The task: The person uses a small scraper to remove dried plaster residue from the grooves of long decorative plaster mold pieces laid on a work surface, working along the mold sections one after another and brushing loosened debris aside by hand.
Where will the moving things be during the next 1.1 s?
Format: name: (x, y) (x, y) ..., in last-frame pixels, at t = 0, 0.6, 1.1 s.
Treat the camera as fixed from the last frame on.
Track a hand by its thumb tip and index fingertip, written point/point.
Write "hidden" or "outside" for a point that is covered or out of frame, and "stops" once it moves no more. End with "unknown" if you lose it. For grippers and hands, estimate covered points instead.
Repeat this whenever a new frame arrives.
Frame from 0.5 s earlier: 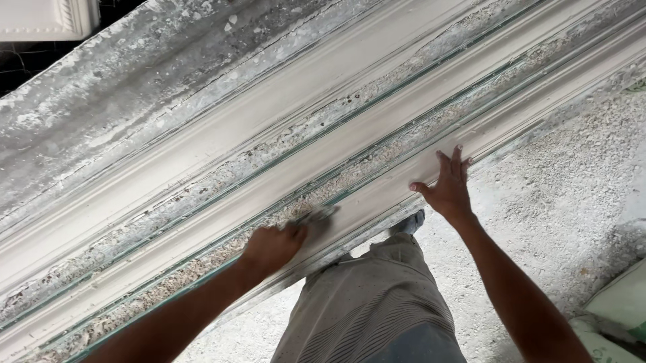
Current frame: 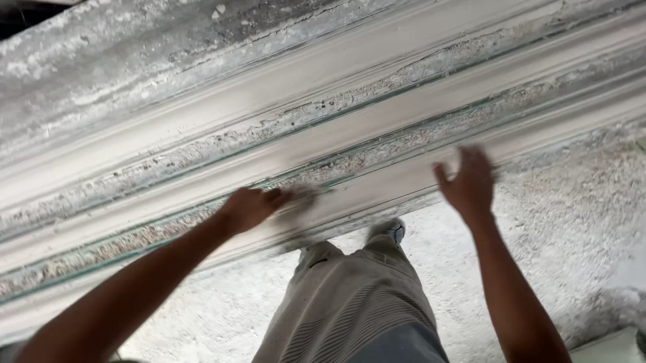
small metal scraper: (298, 196) (340, 184) (408, 163)
left hand: (271, 204)/(293, 190) (307, 197)/(320, 180) (379, 180)/(388, 168)
right hand: (434, 165)/(462, 143) (467, 145)/(492, 131) (476, 147)/(504, 135)

